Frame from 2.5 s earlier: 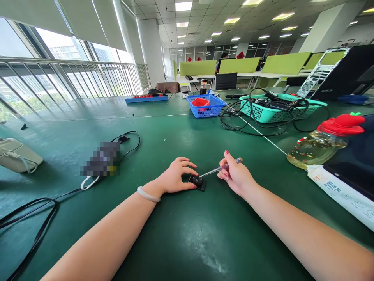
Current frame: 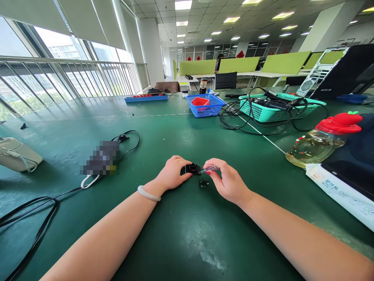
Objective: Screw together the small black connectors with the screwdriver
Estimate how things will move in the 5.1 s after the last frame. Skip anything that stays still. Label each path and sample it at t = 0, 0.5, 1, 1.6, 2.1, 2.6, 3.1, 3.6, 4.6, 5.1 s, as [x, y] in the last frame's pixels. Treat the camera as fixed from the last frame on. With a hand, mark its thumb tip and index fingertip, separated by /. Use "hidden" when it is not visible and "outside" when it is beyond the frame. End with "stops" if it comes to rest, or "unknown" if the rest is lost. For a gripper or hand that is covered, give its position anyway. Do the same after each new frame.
clear-handled screwdriver: [209, 169] [217, 162] [215, 161] [211, 169] [228, 156] [227, 154] [226, 155] [223, 158] [221, 160] [220, 160]
black connector body: [193, 169] [194, 169] [194, 169] [195, 170] [195, 171] [196, 171] hidden hidden [93, 194] [98, 195]
black rectangular connector frame: [188, 169] [189, 170] [190, 169] [189, 171] [193, 160] [190, 166] hidden hidden hidden hidden
left hand: [191, 175]/[193, 166] [192, 174]/[194, 162] [192, 176]/[195, 162] [194, 177]/[196, 164] [190, 165]/[193, 155] [193, 169]/[193, 162] [214, 192]/[212, 184] [124, 203]/[127, 198] [85, 188]/[91, 183] [91, 192]/[94, 186]
right hand: [209, 170]/[206, 164] [215, 160]/[217, 157] [218, 161]/[217, 155] [212, 170]/[211, 163] [229, 158]/[234, 148] [231, 150]/[234, 144] [231, 151]/[233, 144] [227, 154]/[227, 146] stops

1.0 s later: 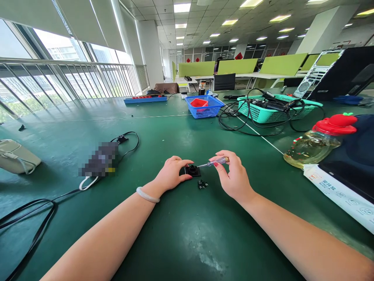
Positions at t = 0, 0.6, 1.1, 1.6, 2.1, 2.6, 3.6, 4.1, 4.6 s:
clear-handled screwdriver: [214, 162] [210, 170] [227, 157] [226, 155] [225, 155] [221, 159] [219, 160] stops
black connector body: [193, 170] [194, 171] [194, 172] [195, 171] hidden hidden [92, 196] [97, 196] [93, 199]
black rectangular connector frame: [189, 170] [189, 172] [192, 161] [189, 167] hidden hidden hidden hidden [73, 206]
left hand: [191, 177]/[194, 163] [193, 178]/[195, 164] [189, 166]/[192, 155] [192, 169]/[192, 163] [213, 193]/[211, 185] [123, 204]/[126, 200] [84, 190]/[90, 184] [89, 193]/[93, 187] [78, 206]/[72, 215]
right hand: [216, 162]/[216, 156] [210, 171]/[210, 164] [228, 159]/[232, 149] [229, 151]/[232, 144] [230, 152]/[232, 145] [226, 155]/[226, 147] [224, 156]/[224, 148] stops

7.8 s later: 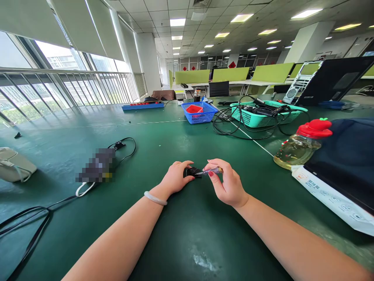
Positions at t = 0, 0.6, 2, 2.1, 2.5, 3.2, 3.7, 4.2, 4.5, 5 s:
clear-handled screwdriver: [210, 172] hidden [215, 160] [215, 160] [214, 161] [217, 160] [218, 160] [217, 160] [215, 162] [217, 164]
black connector body: [192, 172] [193, 172] [195, 173] [195, 173] [196, 173] [197, 174] [197, 174] [197, 174] [197, 175] [200, 179]
black rectangular connector frame: [194, 175] [188, 172] [197, 177] [197, 177] [197, 177] [198, 178] [198, 178] [198, 178] [199, 179] [203, 183]
left hand: [193, 178]/[194, 164] [194, 177]/[193, 170] [195, 179]/[195, 170] [195, 178]/[195, 170] [195, 178]/[195, 170] [196, 179]/[196, 171] [196, 179]/[197, 171] [196, 179]/[197, 171] [197, 180]/[197, 171] [198, 184]/[201, 175]
right hand: [211, 172]/[209, 163] [203, 181]/[195, 180] [219, 152]/[222, 148] [219, 151]/[221, 148] [217, 153]/[220, 151] [222, 151]/[225, 149] [223, 153]/[226, 147] [219, 152]/[223, 147] [216, 153]/[220, 149] [217, 153]/[221, 151]

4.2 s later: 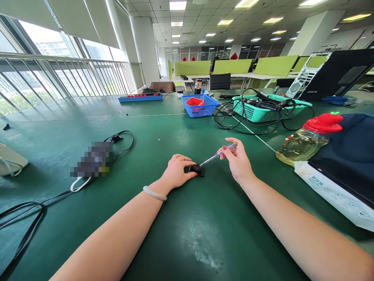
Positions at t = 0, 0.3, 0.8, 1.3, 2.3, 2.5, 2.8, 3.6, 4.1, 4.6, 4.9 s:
clear-handled screwdriver: [219, 155] [217, 156] [218, 159] [218, 159] [218, 160] [218, 161] [218, 160] [220, 160] [218, 157] [216, 161] [213, 169]
black connector body: [197, 169] [197, 170] [201, 173] [203, 178] [203, 177] [203, 177] [203, 177] [202, 175] [198, 169] [190, 163] [190, 163]
black rectangular connector frame: [199, 173] [200, 174] [203, 178] [206, 183] [206, 181] [206, 181] [206, 181] [205, 180] [200, 173] [191, 167] [190, 167]
left hand: [197, 174]/[197, 165] [197, 174]/[198, 166] [199, 179]/[202, 169] [202, 184]/[204, 174] [202, 182]/[204, 172] [202, 182]/[204, 172] [201, 182]/[204, 172] [201, 181]/[203, 172] [197, 174]/[196, 167] [191, 168]/[188, 162] [191, 167]/[188, 162]
right hand: [222, 146]/[225, 141] [219, 147]/[222, 143] [219, 147]/[223, 145] [218, 148]/[221, 141] [219, 147]/[223, 144] [220, 147]/[223, 145] [219, 147]/[222, 145] [221, 146]/[224, 144] [220, 146]/[225, 146] [210, 159]/[215, 159] [208, 167]/[205, 173]

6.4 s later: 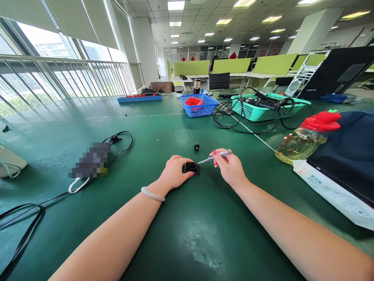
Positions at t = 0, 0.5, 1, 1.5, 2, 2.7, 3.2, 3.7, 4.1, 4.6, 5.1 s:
clear-handled screwdriver: [215, 157] [212, 159] [214, 163] [205, 171] [212, 161] [213, 148] [207, 151] [216, 152] [215, 152] [214, 155] [214, 156]
black connector body: [192, 167] [192, 168] [194, 168] [193, 169] [194, 169] [195, 169] [189, 166] [191, 168] [191, 170] [134, 200] [72, 202]
black rectangular connector frame: [193, 171] [194, 172] [195, 172] [192, 172] [196, 172] [184, 166] hidden hidden hidden hidden [57, 217]
small black connector insert: [196, 147] [196, 147] [196, 147] [196, 147] [196, 147] [196, 147] [193, 150] [195, 165] [195, 169] hidden hidden
left hand: [193, 173]/[194, 163] [194, 174]/[195, 163] [196, 177]/[196, 164] [199, 177]/[196, 166] [198, 177]/[196, 165] [188, 163]/[185, 165] [190, 168]/[193, 165] [196, 172]/[196, 160] [196, 175]/[194, 169] [139, 197]/[140, 196] [66, 198]/[63, 197]
right hand: [213, 151]/[210, 158] [207, 156]/[207, 162] [209, 158]/[209, 166] [199, 170]/[200, 175] [208, 158]/[208, 165] [211, 151]/[209, 147] [208, 152]/[205, 150] [223, 147]/[216, 150] [222, 147]/[215, 150] [222, 149]/[213, 152] [220, 150]/[213, 153]

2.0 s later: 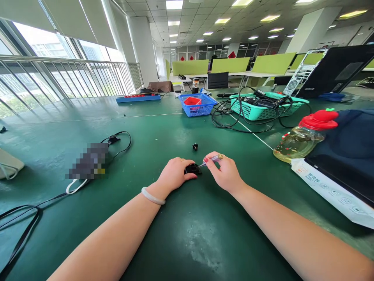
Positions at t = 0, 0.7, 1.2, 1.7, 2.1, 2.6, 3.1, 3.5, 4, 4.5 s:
clear-handled screwdriver: [210, 161] [211, 148] [205, 150] [214, 151] [213, 151] [212, 154] [212, 155] [211, 156] stops
black connector body: [193, 169] [193, 169] [188, 166] [190, 168] [189, 170] [132, 201] [69, 203] [71, 202] [73, 201] [65, 213]
black rectangular connector frame: [195, 172] [183, 166] hidden hidden hidden hidden [55, 218] [55, 218] [55, 218] hidden
small black connector insert: [195, 147] [195, 147] [191, 150] [193, 164] [193, 169] hidden hidden hidden hidden hidden
left hand: [197, 176]/[195, 164] [186, 163]/[184, 164] [189, 168]/[191, 164] [195, 172]/[195, 160] [195, 175]/[193, 169] [138, 197]/[139, 196] [64, 199]/[61, 197] [66, 193]/[66, 190] [68, 199]/[74, 193] unknown
right hand: [207, 158]/[206, 164] [210, 150]/[207, 146] [207, 152]/[204, 149] [222, 146]/[214, 149] [221, 146]/[213, 149] [220, 148]/[212, 152] [218, 149]/[211, 152] [217, 150]/[210, 153] stops

